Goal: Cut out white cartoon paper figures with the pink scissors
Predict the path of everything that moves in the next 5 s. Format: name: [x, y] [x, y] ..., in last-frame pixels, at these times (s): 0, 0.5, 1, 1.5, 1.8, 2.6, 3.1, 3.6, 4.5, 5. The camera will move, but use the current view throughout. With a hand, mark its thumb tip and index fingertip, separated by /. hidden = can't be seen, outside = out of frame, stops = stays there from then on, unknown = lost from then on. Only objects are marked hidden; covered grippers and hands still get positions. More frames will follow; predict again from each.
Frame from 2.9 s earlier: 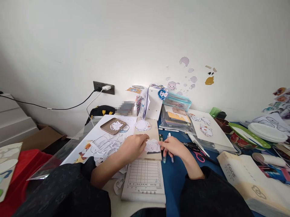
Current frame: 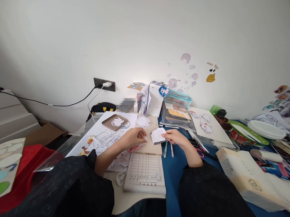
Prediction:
pink scissors: [134, 148] [134, 148] [124, 149] [125, 145] [129, 144] [136, 139] [149, 134] [151, 132] [154, 130] [151, 131]
white cartoon paper figure: [158, 135] [154, 137] stops
right hand: [161, 135]/[160, 135] [159, 132]/[160, 130] [127, 151]/[128, 148] [128, 154]/[129, 152] [132, 155]/[132, 152] [139, 151]/[137, 149] [142, 141]/[145, 129] [147, 135]/[144, 133] [153, 130]/[147, 132] [150, 133]/[145, 133]

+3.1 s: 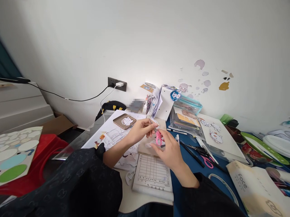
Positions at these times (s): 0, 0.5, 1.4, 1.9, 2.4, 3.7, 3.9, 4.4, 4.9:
pink scissors: [158, 136] [160, 134] [163, 132] [161, 133] [160, 136] [164, 134] [166, 134] [160, 165] [160, 167]
left hand: [157, 125]/[158, 127] [158, 125]/[159, 125] [153, 126]/[154, 125] [147, 136]/[146, 137] [159, 132]/[159, 134] [127, 134]/[125, 131] [127, 131]/[124, 129] [148, 132]/[146, 130] [153, 143]/[152, 140]
right hand: [153, 142]/[156, 130] [158, 137]/[154, 134] [164, 132]/[158, 133] [161, 135]/[155, 135] [156, 139]/[155, 136] [163, 134]/[160, 136] [166, 134]/[162, 136] [161, 181]/[162, 167] [185, 133]/[183, 134]

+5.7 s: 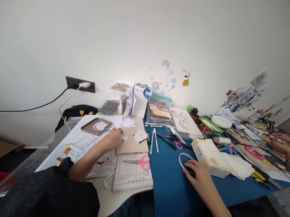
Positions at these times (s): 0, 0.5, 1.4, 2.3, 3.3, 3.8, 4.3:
thin white tape roll: [188, 164] [144, 120] [127, 126] [126, 125] [126, 124] [132, 124] [156, 139]
small white paper cutout: [124, 138] [125, 126] [111, 127] [112, 124] [112, 124] [119, 128] [129, 128]
left hand: [125, 138]/[125, 134] [126, 128]/[126, 126] [113, 117]/[119, 116] [110, 116]/[114, 117] [110, 115]/[115, 116] [120, 119]/[125, 118] [128, 124]/[133, 123]
right hand: [183, 167]/[184, 166] [153, 118]/[148, 120] [135, 129]/[136, 122] [131, 141]/[142, 114] [142, 125]/[140, 125] [142, 123]/[140, 121] [155, 119]/[152, 120]

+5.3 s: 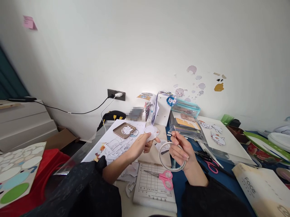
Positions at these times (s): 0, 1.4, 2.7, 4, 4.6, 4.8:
thin white tape roll: [173, 157] [172, 158] [173, 160] [161, 147] [160, 140] [158, 135]
small white paper cutout: [151, 133] [159, 140] [159, 142] [153, 145] [151, 133] [150, 132]
left hand: [155, 134]/[158, 137] [160, 139]/[161, 143] [160, 140]/[161, 144] [161, 148]/[162, 152] [159, 137]/[164, 137] [157, 134]/[161, 132]
right hand: [176, 133]/[172, 135] [162, 141]/[160, 147] [161, 142]/[160, 148] [164, 149]/[160, 145] [175, 136]/[174, 126] [176, 138]/[175, 137]

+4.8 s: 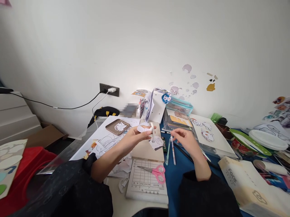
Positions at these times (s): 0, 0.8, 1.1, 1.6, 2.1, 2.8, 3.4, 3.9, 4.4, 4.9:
pink scissors: [155, 172] [150, 182] [163, 155] [168, 150] [167, 150] [167, 153] [167, 154] [166, 153] [170, 149] [161, 171]
thin white tape roll: [152, 132] [147, 135] [148, 136] [148, 140] [149, 141] [149, 144] [149, 144] [148, 145] [151, 145] [143, 125]
small white paper cutout: [144, 128] [142, 129] [143, 130] [145, 133] [146, 135] [147, 137] [147, 137] [147, 137] [148, 139] [149, 136]
left hand: [151, 131]/[155, 129] [150, 131]/[151, 131] [151, 133]/[152, 133] [153, 137]/[153, 138] [156, 140]/[155, 143] [156, 142]/[153, 146] [155, 143]/[152, 147] [155, 143]/[151, 147] [157, 146]/[152, 150] [151, 133]/[150, 134]
right hand: [169, 134]/[168, 134] [158, 190]/[153, 184] [159, 166]/[156, 159] [167, 153]/[164, 155] [167, 155]/[164, 160] [167, 158]/[165, 162] [168, 158]/[165, 161] [167, 159]/[166, 161] [168, 155]/[167, 156] [160, 184]/[157, 172]

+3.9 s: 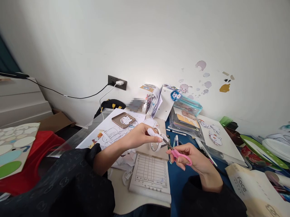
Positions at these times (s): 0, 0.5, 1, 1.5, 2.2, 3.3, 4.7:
pink scissors: [174, 152] [178, 148] [166, 169] [157, 172] stops
thin white tape roll: [155, 141] [157, 141] [150, 120] [147, 130] [157, 138] [165, 142] [165, 160]
small white paper cutout: [154, 133] [154, 135] [156, 132] [164, 135] [168, 144] [156, 132] [163, 134]
left hand: [162, 140]/[157, 143] [164, 143]/[158, 146] [159, 129]/[157, 130] [159, 137]/[162, 137] [167, 151]/[171, 151] [160, 133]/[161, 135] [162, 132]/[162, 135]
right hand: [174, 158]/[171, 159] [174, 154]/[173, 154] [164, 181]/[161, 169] [168, 141]/[165, 140] [167, 143]/[164, 143] [167, 138]/[164, 139] [168, 141]/[167, 144]

